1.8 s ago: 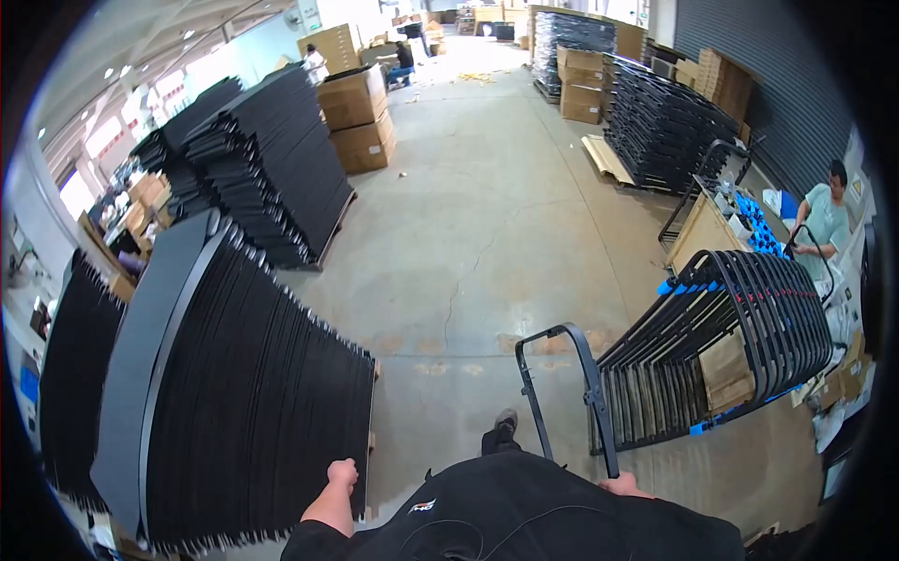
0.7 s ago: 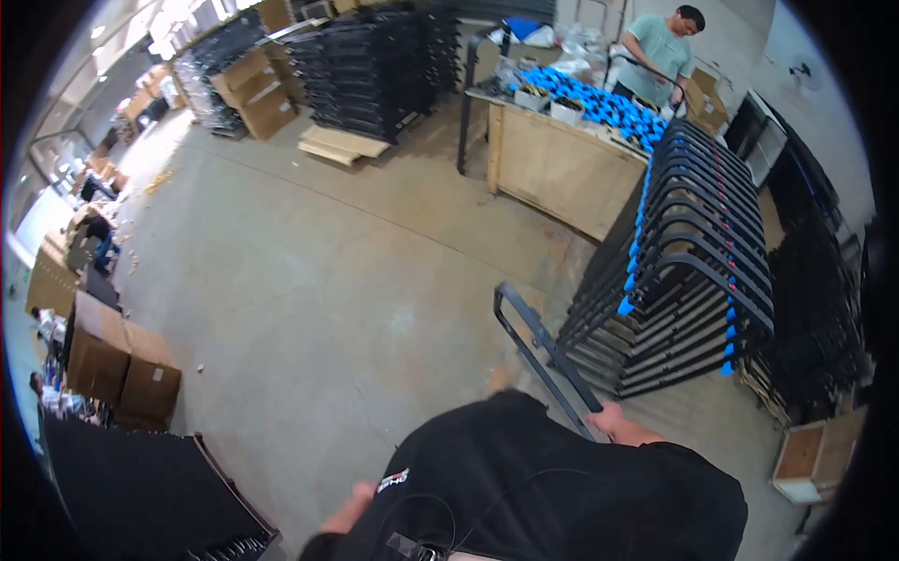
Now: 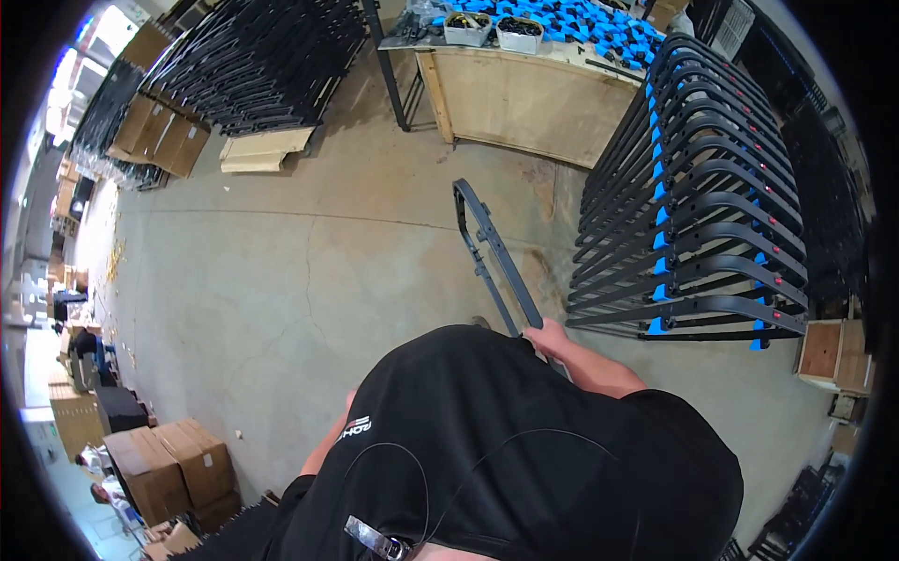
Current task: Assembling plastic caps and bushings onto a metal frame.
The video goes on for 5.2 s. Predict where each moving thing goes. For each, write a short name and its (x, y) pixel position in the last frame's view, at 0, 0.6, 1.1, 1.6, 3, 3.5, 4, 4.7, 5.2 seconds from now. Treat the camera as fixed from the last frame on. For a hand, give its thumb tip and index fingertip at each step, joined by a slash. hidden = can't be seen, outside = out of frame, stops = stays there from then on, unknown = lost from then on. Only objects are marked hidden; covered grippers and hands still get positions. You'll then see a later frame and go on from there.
black metal tube frame: (494, 252) (440, 165) (387, 87) (352, 91) outside (482, 13) (494, 16) outside (501, 0)
left hand: (364, 385)/(362, 388) (352, 175)/(351, 175) (330, 41)/(316, 33) (313, 23)/(312, 27) outside/(277, 3) outside outside outside outside
right hand: (527, 332)/(534, 335) (463, 269)/(477, 279) (381, 197)/(402, 199) (377, 183)/(394, 185) (463, 110)/(474, 116) (529, 123)/(545, 127) (566, 190)/(569, 196) (518, 157)/(523, 169) (551, 87)/(551, 95)

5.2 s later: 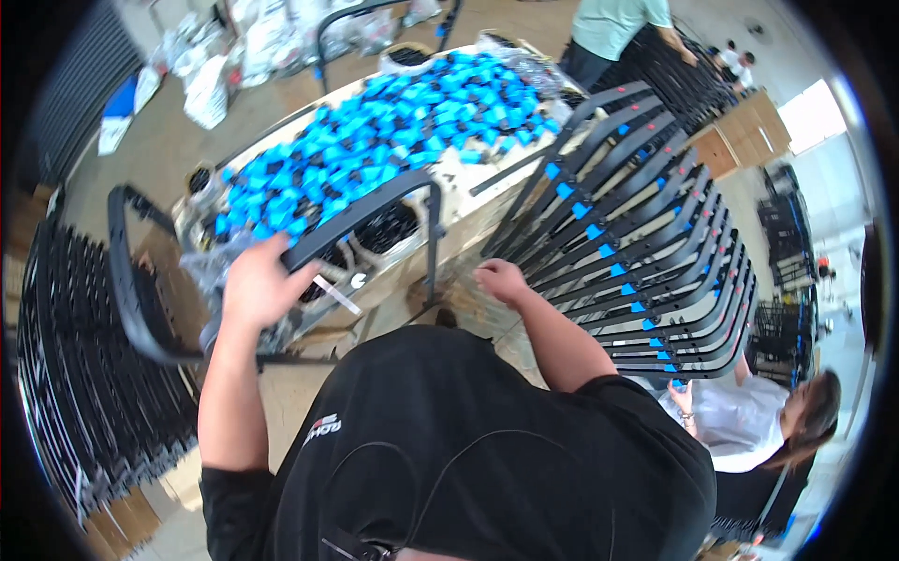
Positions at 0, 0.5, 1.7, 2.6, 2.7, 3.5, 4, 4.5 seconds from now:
black metal tube frame: (351, 217) (314, 241) (314, 241) (314, 241) (314, 241) (328, 240) stops
left hand: (309, 270)/(286, 256) (332, 308)/(328, 301) (375, 296)/(380, 287) (361, 318)/(366, 309) (335, 350)/(336, 345) (294, 227)/(281, 243) (297, 226)/(284, 248) (301, 224)/(287, 246)
right hand: (478, 274)/(479, 277) (520, 376)/(508, 375) (495, 442)/(486, 446) (501, 311)/(493, 314) (480, 312)/(481, 311) (407, 273)/(407, 271) (380, 234)/(381, 234) (378, 225)/(381, 223)

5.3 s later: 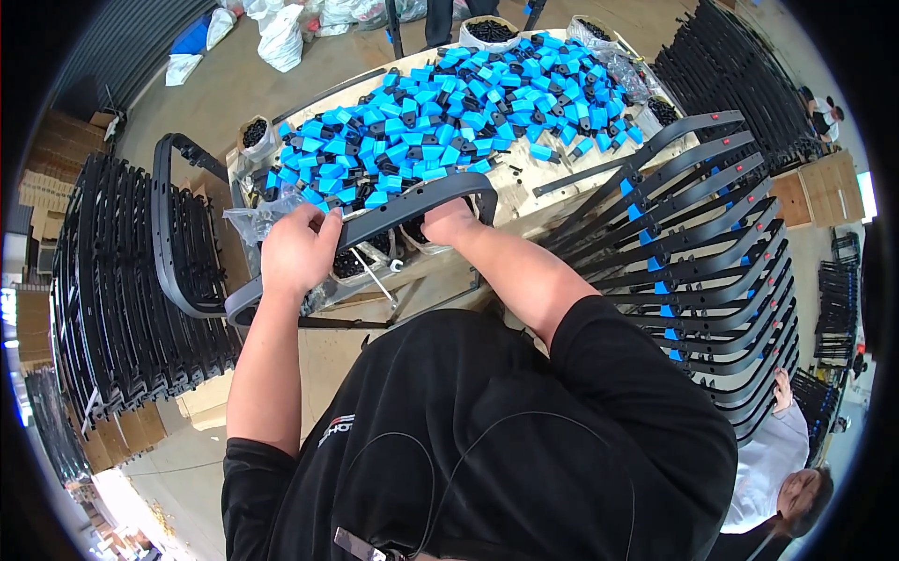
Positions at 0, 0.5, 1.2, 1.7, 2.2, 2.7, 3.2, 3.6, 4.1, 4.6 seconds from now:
black bolts: hidden hidden hidden hidden hidden hidden (430, 231) (433, 252) (507, 293) (517, 311)
right hand: (429, 221)/(428, 217) (417, 215)/(416, 214) (435, 219)/(433, 215) (434, 226)/(420, 213) (432, 238)/(426, 234) (422, 236)/(421, 235) (432, 219)/(428, 213) (438, 249)/(428, 243) (509, 280)/(500, 283) (517, 298)/(511, 301)

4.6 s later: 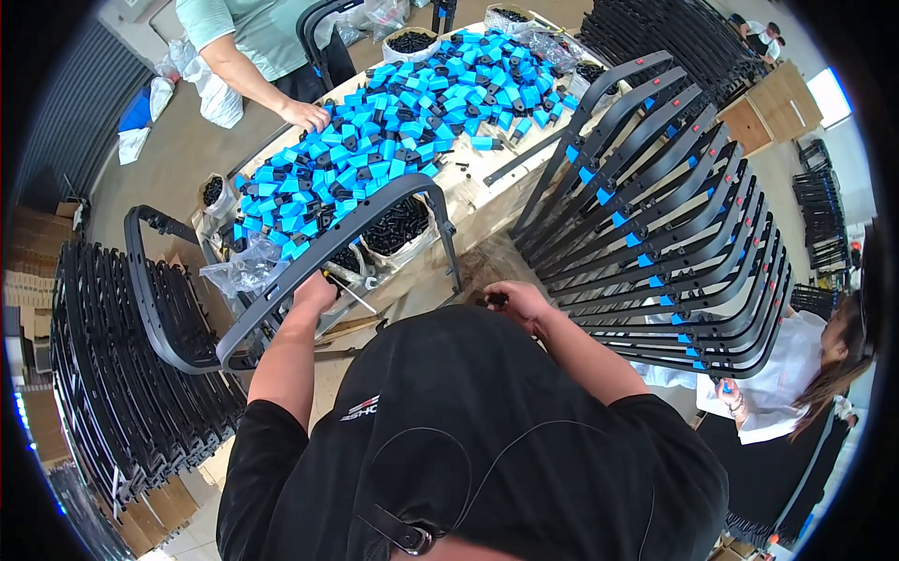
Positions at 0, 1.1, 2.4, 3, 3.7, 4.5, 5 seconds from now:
blue and black plastic cap: hidden hidden hidden (360, 259) (407, 302) (448, 280) (458, 257)
black bolts: (494, 299) (491, 283) (538, 269) (521, 247) (486, 268) (475, 254) (468, 234)
left hand: (330, 288)/(321, 283) (342, 275)/(342, 273) (353, 221)/(341, 209) (349, 248)/(365, 253) (418, 290)/(417, 294) (453, 274)/(452, 269) (463, 252)/(461, 243)
right hand: (491, 286)/(487, 290) (484, 266)/(479, 275) (537, 260)/(527, 260) (514, 236)/(507, 238) (486, 259)/(488, 255) (480, 241)/(469, 244) (460, 220)/(459, 226)

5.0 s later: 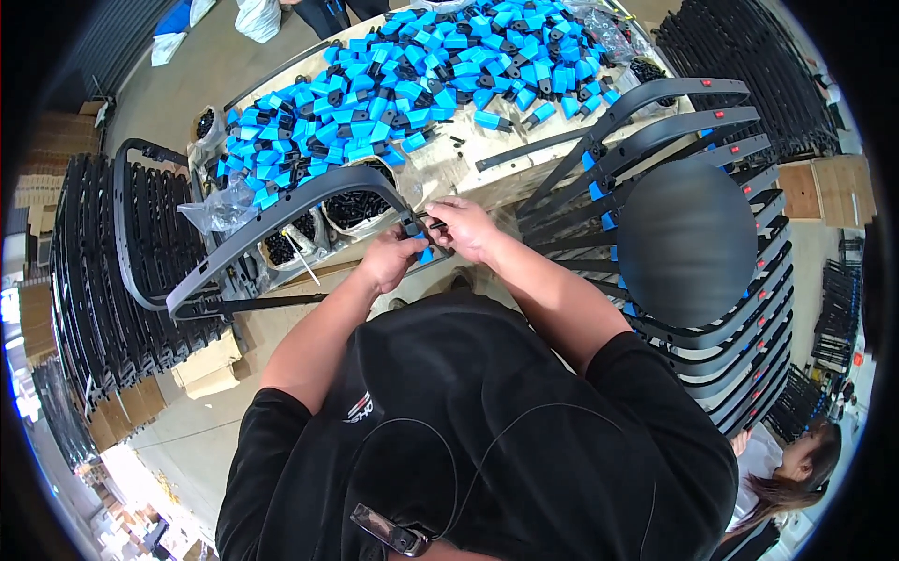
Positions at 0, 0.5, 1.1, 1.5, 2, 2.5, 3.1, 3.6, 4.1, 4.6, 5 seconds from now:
blue and black plastic cap: (420, 245) (414, 234) (416, 235) (414, 232) (409, 225) (409, 225) (416, 230) hidden hidden hidden hidden
black bolts: (435, 224) (431, 224) (427, 227) (426, 237) (424, 252) (420, 256) hidden hidden hidden hidden hidden
left hand: (425, 242)/(428, 230) (422, 243)/(420, 229) (420, 242)/(423, 237) (418, 242)/(418, 237) (418, 258)/(416, 244) (415, 269)/(415, 252) (397, 247)/(393, 243) (395, 221)/(398, 231) (394, 215)/(396, 232) (396, 221)/(399, 231) (395, 229)/(392, 225)
right hand: (429, 207)/(429, 212) (421, 207)/(423, 215) (418, 208)/(425, 225) (415, 206)/(421, 228) (432, 206)/(401, 245) (417, 214)/(394, 243) (423, 230)/(424, 237) (414, 222)/(425, 217) stops

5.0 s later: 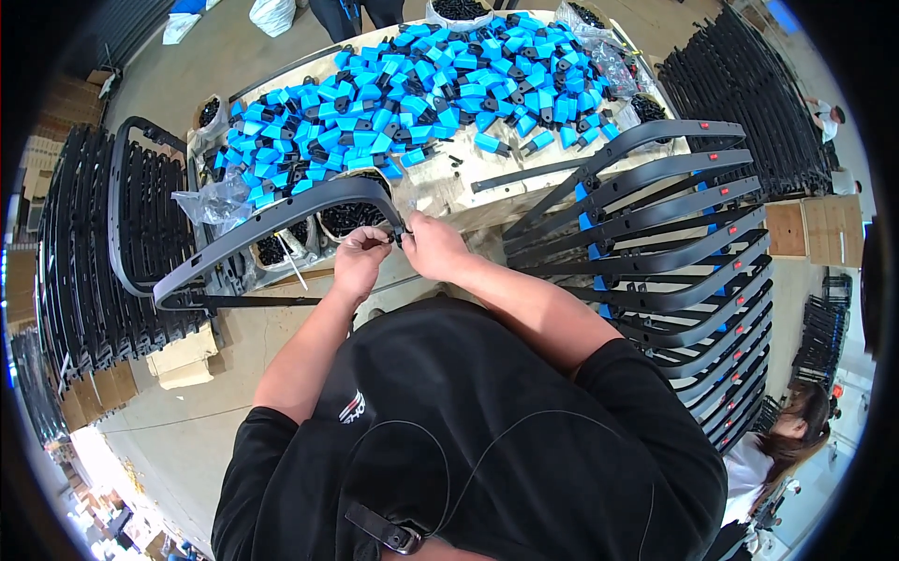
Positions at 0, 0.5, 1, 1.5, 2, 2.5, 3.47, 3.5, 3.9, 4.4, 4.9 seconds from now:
blue and black plastic cap: (492, 144) (492, 144) (492, 144) (492, 144) (476, 152) (398, 308) (241, 346) (241, 344) (226, 334) (230, 327) (222, 323)
black bolts: hidden hidden hidden hidden hidden hidden (235, 337) (235, 338) (220, 316) stops
left hand: (386, 242)/(385, 238) (378, 226)/(386, 236) (387, 237)/(390, 247) (372, 250)/(371, 248) (350, 291)/(352, 291) (348, 315)/(350, 307) (238, 345)/(236, 335) (233, 343)/(232, 334) (215, 321)/(218, 318) (216, 314)/(220, 312) (212, 309)/(217, 310)
right hand: (406, 239)/(416, 233) (406, 239)/(417, 234) (406, 238)/(416, 233) (456, 174)/(472, 162) (472, 146)/(476, 150) (412, 290)/(395, 295) (253, 320)/(249, 329) (252, 319)/(250, 329) (234, 338)/(241, 325) (235, 334)/(242, 313) (230, 327)/(235, 309)

